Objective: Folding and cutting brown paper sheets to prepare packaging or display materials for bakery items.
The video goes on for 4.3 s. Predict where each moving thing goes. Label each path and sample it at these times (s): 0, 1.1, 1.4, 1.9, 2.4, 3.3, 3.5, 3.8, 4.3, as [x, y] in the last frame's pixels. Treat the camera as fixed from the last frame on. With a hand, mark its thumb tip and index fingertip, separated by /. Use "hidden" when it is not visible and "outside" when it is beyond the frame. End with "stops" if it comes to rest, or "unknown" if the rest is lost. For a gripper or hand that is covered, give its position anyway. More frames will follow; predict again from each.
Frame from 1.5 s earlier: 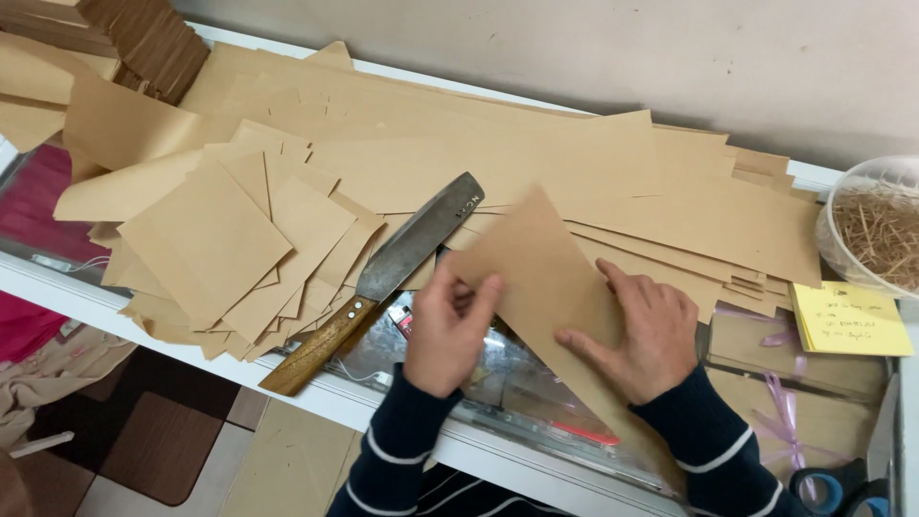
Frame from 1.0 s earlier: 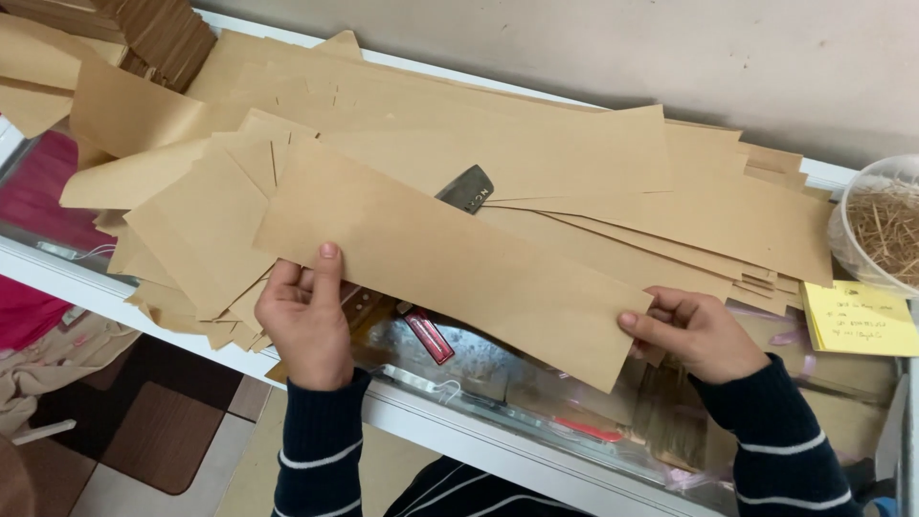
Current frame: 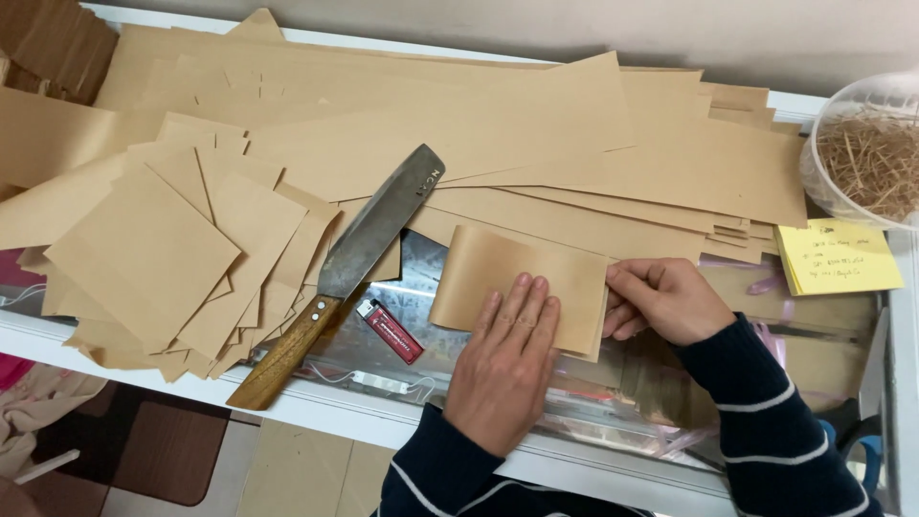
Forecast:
short brown paper strip: [520, 284] [522, 297] [522, 297] [522, 298] [523, 298] [522, 295] [523, 298] [531, 298] [558, 303]
left hand: [557, 351]/[556, 298] [481, 317]/[469, 264] [484, 318]/[470, 265] [484, 318]/[471, 266] [485, 317]/[470, 267] [485, 319]/[468, 265] [487, 321]/[468, 268] [496, 325]/[474, 270] [508, 337]/[491, 280]
right hand: [606, 273]/[600, 299] [597, 287]/[604, 303] [598, 286]/[603, 303] [598, 287]/[601, 301] [598, 285]/[603, 302] [600, 286]/[599, 301] [601, 287]/[600, 302] [611, 286]/[611, 302] [632, 285]/[649, 311]

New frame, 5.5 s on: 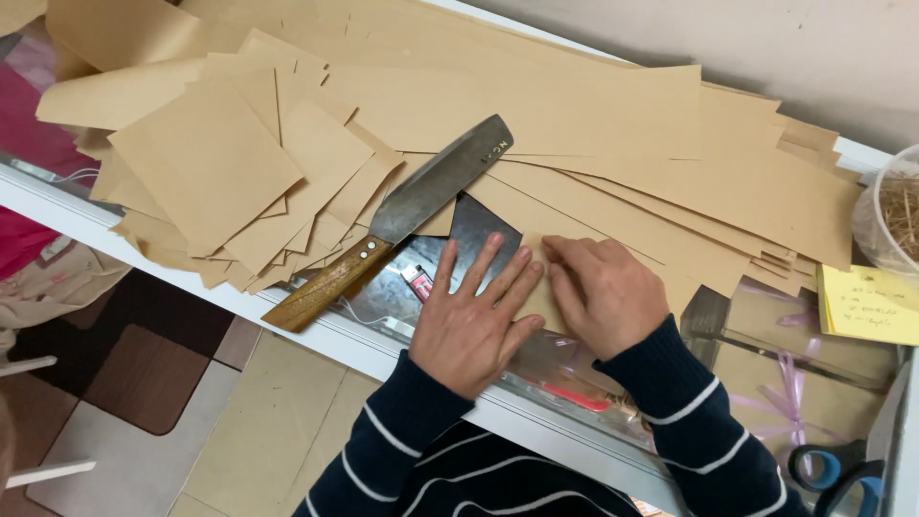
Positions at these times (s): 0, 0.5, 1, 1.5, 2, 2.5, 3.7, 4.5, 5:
red lighter: [422, 286] [430, 298] [452, 286] [502, 266] [509, 256] [514, 233] [515, 244] [509, 283] [506, 305]
left hand: [546, 321]/[543, 262] [456, 298]/[431, 267] [465, 301]/[449, 269] [516, 278]/[521, 251] [522, 261]/[526, 237] [523, 247]/[523, 227] [521, 263]/[525, 243] [512, 303]/[515, 290] [507, 320]/[514, 306]
right hand: [555, 267]/[546, 245] [545, 280]/[539, 261] [538, 289]/[539, 271] stops

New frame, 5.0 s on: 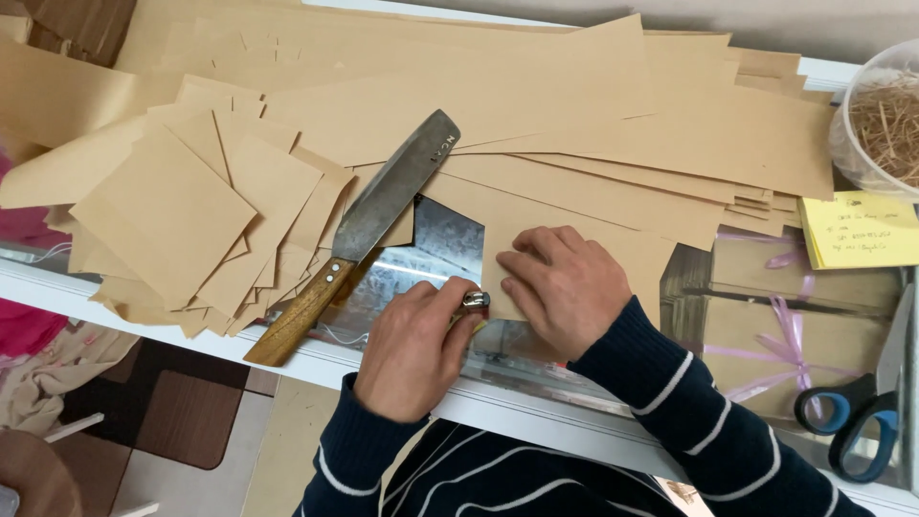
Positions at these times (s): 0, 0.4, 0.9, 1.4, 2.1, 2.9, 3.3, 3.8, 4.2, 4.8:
short brown paper strip: [572, 274] [570, 274] [570, 274] [570, 272] [561, 273] [516, 292] [521, 288] [602, 235] [624, 235] [621, 236]
wooden-handled knife: [359, 237] [359, 237] [359, 237] [359, 237] [359, 237] [359, 237] [359, 237] [359, 237] [389, 263] [393, 271]
red lighter: [472, 306] [462, 288] [485, 211] [475, 272] [419, 297] [418, 302] stops
left hand: [475, 321]/[479, 306] [472, 311]/[475, 287] [489, 227]/[486, 207] [482, 287]/[482, 268] [422, 300]/[409, 252] [455, 268]/[449, 288] [447, 266]/[442, 274] [355, 277]/[326, 245] [382, 304]/[344, 259] [386, 311]/[355, 278]
right hand: [505, 282]/[507, 262] [506, 282]/[506, 261] [505, 283]/[505, 262] [506, 284]/[506, 261] [514, 284]/[547, 216] [534, 289]/[519, 284] [536, 300]/[526, 302] [616, 238]/[593, 238] [634, 238]/[617, 240] [633, 242]/[615, 244]

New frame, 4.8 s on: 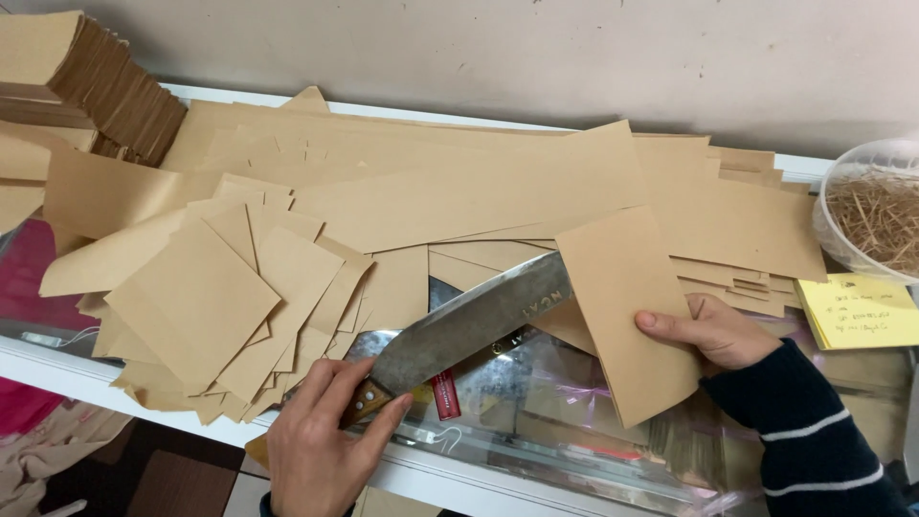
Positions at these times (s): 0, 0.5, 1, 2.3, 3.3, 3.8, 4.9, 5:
short brown paper strip: [632, 316] [604, 329] [581, 352] [596, 353] [584, 366] [591, 365] [584, 373] [584, 378]
wooden-handled knife: [414, 356] [447, 350] [482, 336] [440, 360] [487, 355] [427, 369] [485, 359] [502, 352]
left hand: [407, 397]/[377, 364] [447, 384]/[414, 351] [479, 371]/[446, 337] [433, 398]/[402, 356] [478, 392]/[447, 350] [419, 408]/[390, 361] [477, 396]/[446, 355] [492, 387]/[463, 348]
right hand: [644, 322]/[626, 323] [614, 336]/[604, 342] [591, 363]/[579, 362] [604, 362]/[590, 361] [597, 376]/[585, 374] [603, 374]/[590, 372] [599, 386]/[586, 384] [598, 387]/[584, 384]

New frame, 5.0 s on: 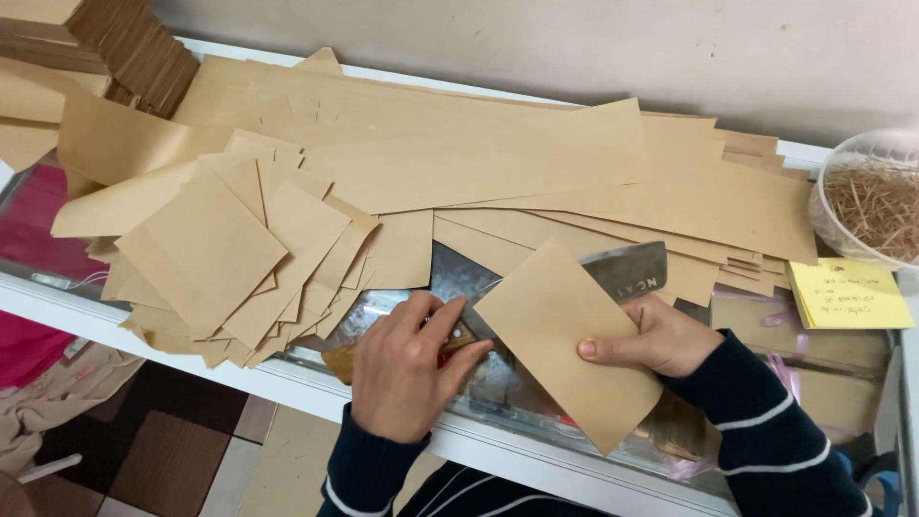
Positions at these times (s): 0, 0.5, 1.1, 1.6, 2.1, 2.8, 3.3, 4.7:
short brown paper strip: [573, 343] [579, 341] [577, 347] [570, 353] [577, 353] [577, 360] [576, 359] [581, 312]
wooden-handled knife: [495, 312] [421, 326] [472, 315] [458, 322] [433, 320] [469, 312] [417, 324] [387, 302]
left hand: [484, 345]/[458, 306] [415, 365]/[388, 318] [462, 352]/[435, 310] [453, 362]/[422, 317] [427, 359]/[401, 310] [460, 346]/[433, 305] [412, 361]/[384, 316] [388, 334]/[354, 310]
right hand: [585, 351]/[572, 350] [589, 349]/[581, 351] [588, 357]/[574, 353] [582, 360]/[571, 361] [586, 362]/[578, 367] [586, 368]/[575, 365] [584, 369]/[574, 374] [590, 314]/[579, 322]

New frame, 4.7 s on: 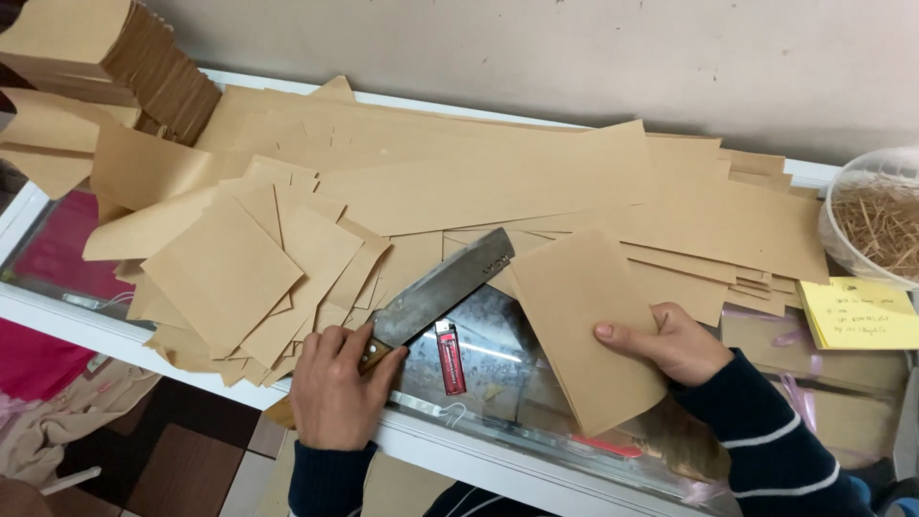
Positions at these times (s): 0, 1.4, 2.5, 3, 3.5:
short brown paper strip: [592, 330] [448, 310] [230, 269] stops
wooden-handled knife: [401, 319] [368, 356] [401, 323] [344, 276] [323, 268]
long brown paper strip: [451, 190] [451, 190] [451, 190] [461, 192] [492, 179]
left hand: [401, 351]/[369, 327] [427, 335]/[359, 268] [374, 376]/[353, 318] [337, 336]/[304, 304] [324, 329]/[295, 305]
right hand: [601, 332]/[590, 339] [572, 358]/[553, 351] [659, 193]/[668, 181] [629, 182]/[664, 167] [695, 158]/[700, 174]

